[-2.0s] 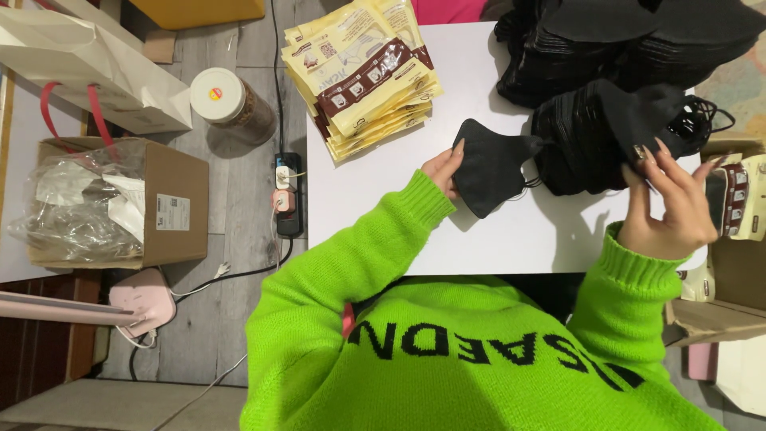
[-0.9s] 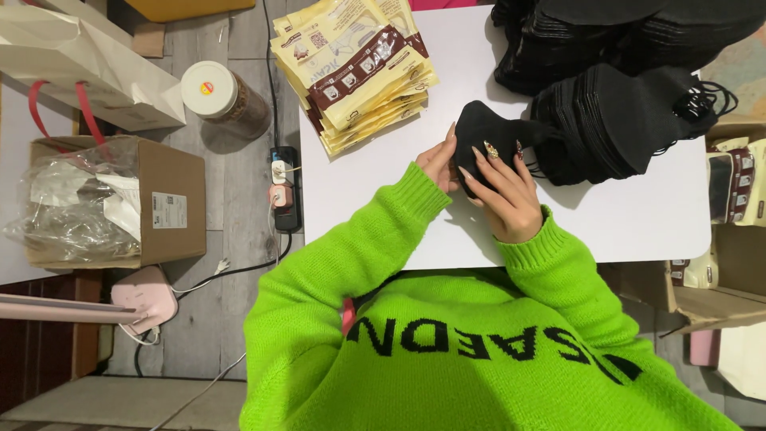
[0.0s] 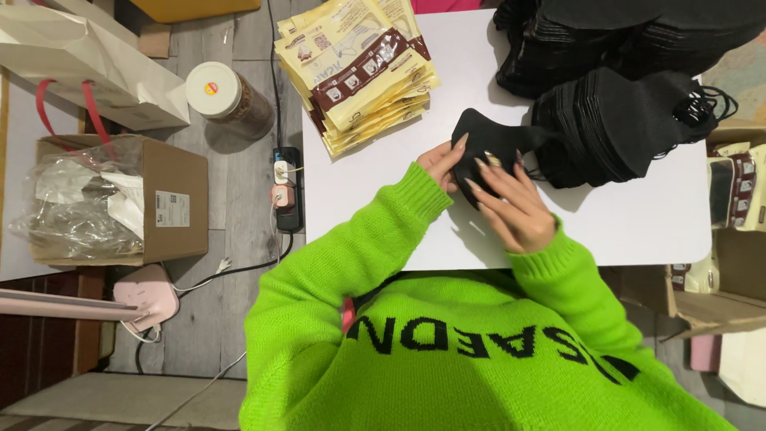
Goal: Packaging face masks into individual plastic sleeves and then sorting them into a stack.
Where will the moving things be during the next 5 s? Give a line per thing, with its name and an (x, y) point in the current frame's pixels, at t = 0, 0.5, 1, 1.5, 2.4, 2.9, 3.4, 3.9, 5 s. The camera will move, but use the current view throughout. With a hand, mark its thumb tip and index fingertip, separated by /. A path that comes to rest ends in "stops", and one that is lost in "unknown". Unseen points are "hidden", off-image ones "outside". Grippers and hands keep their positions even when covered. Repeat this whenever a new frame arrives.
black face mask: hidden (638, 116) (637, 115) (583, 140) (499, 148) hidden hidden hidden hidden
black face mask: hidden hidden hidden hidden hidden hidden hidden (637, 116) (524, 148)
right hand: (483, 205)/(474, 191) (605, 158)/(633, 131) (611, 158)/(631, 147) (569, 179)/(556, 176) (492, 197)/(468, 184) (485, 201)/(466, 186) (491, 213)/(479, 201) (606, 156)/(669, 121) (515, 174)/(504, 174)

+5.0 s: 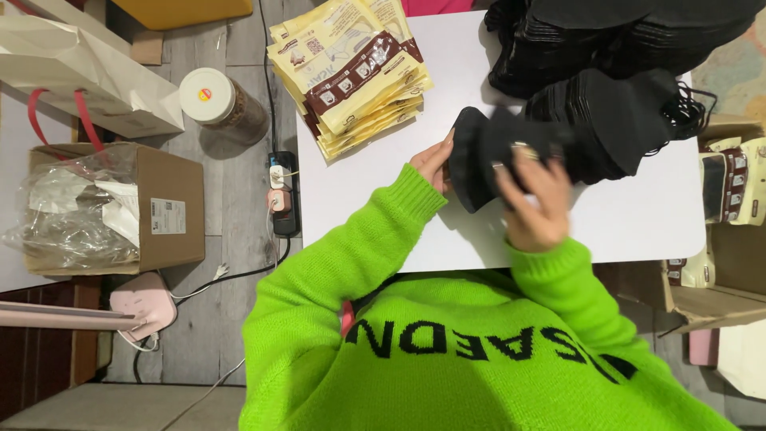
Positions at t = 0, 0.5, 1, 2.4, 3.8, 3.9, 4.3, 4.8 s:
small stack of black face masks: (472, 162) (487, 153) (486, 151) (483, 158) (469, 177) (467, 178) (472, 161) (484, 149)
black face mask: (517, 150) (491, 146) hidden hidden hidden hidden hidden hidden
black face mask: hidden hidden hidden (621, 112) (497, 142) (497, 141) (487, 144) hidden
right hand: (509, 176)/(498, 176) (477, 194)/(459, 180) (474, 207)/(462, 180) (608, 156)/(642, 127) (503, 172)/(507, 168) (492, 176)/(499, 172) (469, 191)/(469, 185) (466, 201)/(460, 183)

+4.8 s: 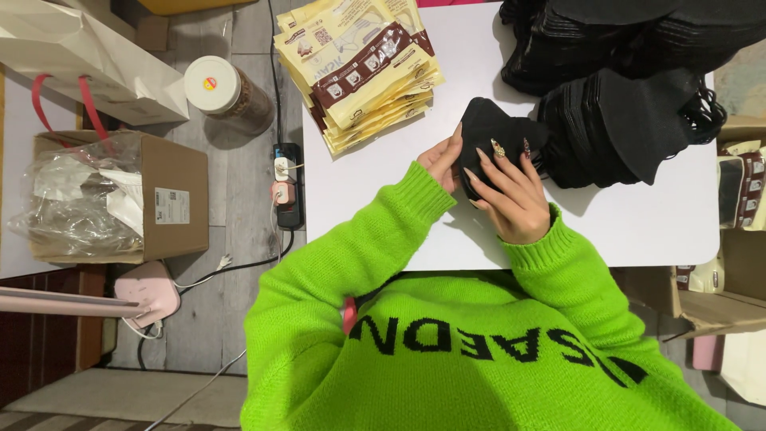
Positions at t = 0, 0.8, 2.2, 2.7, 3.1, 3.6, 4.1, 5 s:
black face mask: hidden (649, 120) (582, 134) (502, 143) hidden hidden hidden hidden
right hand: (475, 202)/(470, 183) (482, 207)/(478, 186) (567, 180)/(556, 179) (490, 206)/(473, 172) (481, 197)/(474, 168) (480, 202)/(473, 170) (484, 208)/(484, 177) (642, 157)/(652, 144)

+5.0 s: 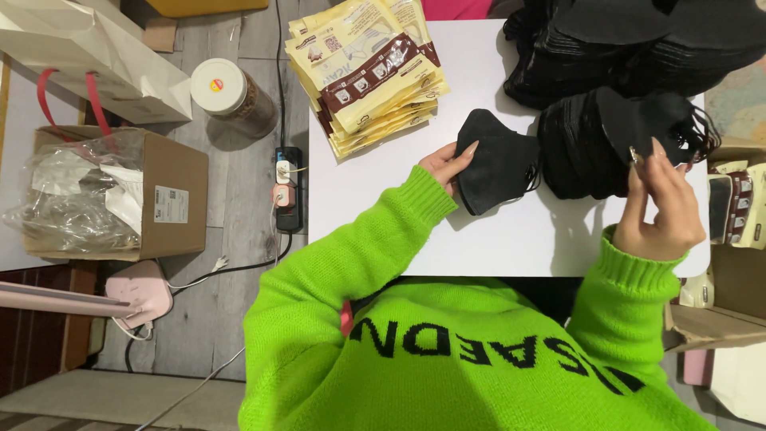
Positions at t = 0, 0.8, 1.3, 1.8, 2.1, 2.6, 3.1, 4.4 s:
small stack of black face masks: (494, 162) (478, 162) (499, 158) (501, 157) (500, 158) (498, 160) (496, 165) (475, 163)
black face mask: (642, 123) (517, 152) (505, 150) hidden hidden hidden hidden hidden
black face mask: hidden hidden hidden hidden hidden (639, 134) (639, 134) (514, 153)
right hand: (640, 170)/(649, 157) (502, 180)/(492, 175) (479, 204)/(471, 176) (476, 210)/(468, 178) (469, 217)/(467, 179) (476, 214)/(472, 185) (605, 167)/(634, 139) (510, 188)/(487, 171)

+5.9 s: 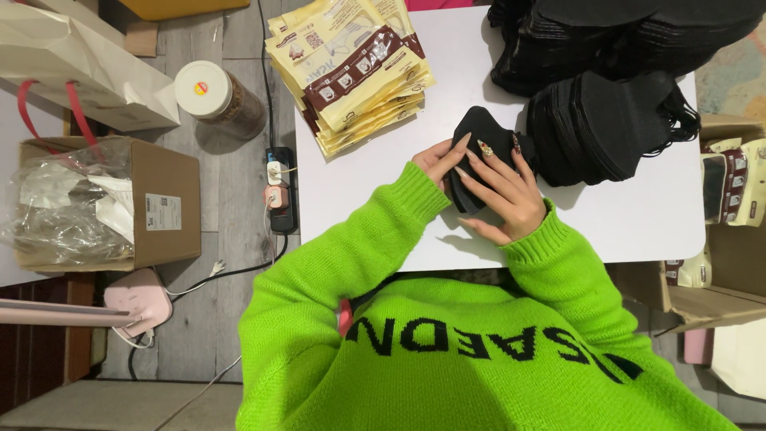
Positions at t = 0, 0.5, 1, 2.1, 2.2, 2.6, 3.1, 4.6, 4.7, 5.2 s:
small stack of black face masks: (486, 158) (486, 157) (481, 158) (481, 157) (481, 155) (466, 159) (477, 156) (484, 150) stops
black face mask: hidden hidden (624, 119) (626, 111) (645, 111) (502, 154) (489, 147) hidden hidden hidden
left hand: (468, 141)/(475, 131) (466, 142)/(474, 131) (460, 138)/(469, 130) (457, 138)/(470, 129) (457, 138)/(470, 129) (460, 139)/(465, 129) (453, 135)/(459, 126) (471, 149)/(466, 130) (467, 146)/(467, 128) (462, 144)/(466, 127)
right hand: (464, 222)/(461, 177) (465, 214)/(461, 182) (537, 210)/(547, 183) (625, 150)/(636, 145) (642, 151)/(646, 154) (503, 190)/(479, 183) (486, 192)/(464, 181) (608, 183)/(658, 166) (625, 156)/(658, 134) (601, 157)/(618, 144)

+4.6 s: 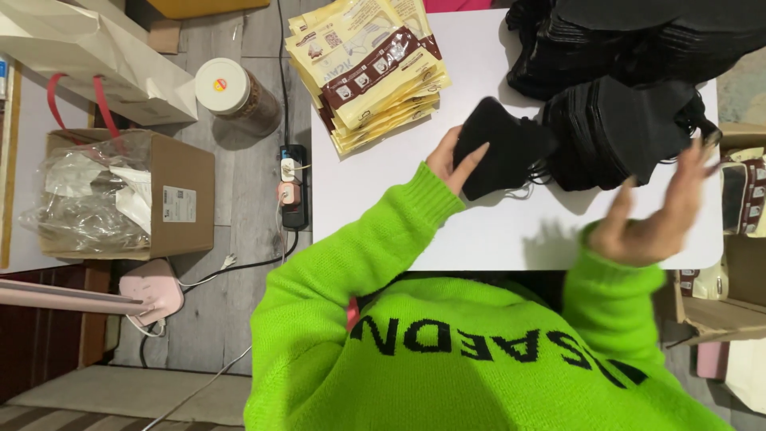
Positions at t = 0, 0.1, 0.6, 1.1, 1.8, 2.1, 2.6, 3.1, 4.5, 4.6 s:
black face mask: (643, 123) (643, 123) (643, 121) (670, 117) (507, 141) hidden hidden hidden hidden hidden
left hand: (485, 148)/(480, 129) (481, 144)/(481, 126) (476, 143)/(480, 126) (465, 131)/(478, 122) (470, 136)/(475, 119) (469, 134)/(475, 118) (468, 132)/(474, 117) (501, 168)/(509, 145) (478, 143)/(484, 130) (473, 142)/(483, 128)
right hand: (625, 184)/(679, 166) (643, 157)/(678, 135) (618, 158)/(636, 145) (668, 154)/(676, 154) (499, 186)/(475, 173) (497, 190)/(471, 173) (480, 213)/(468, 175) (516, 159)/(540, 124) (645, 159)/(653, 146) (644, 159)/(658, 149)

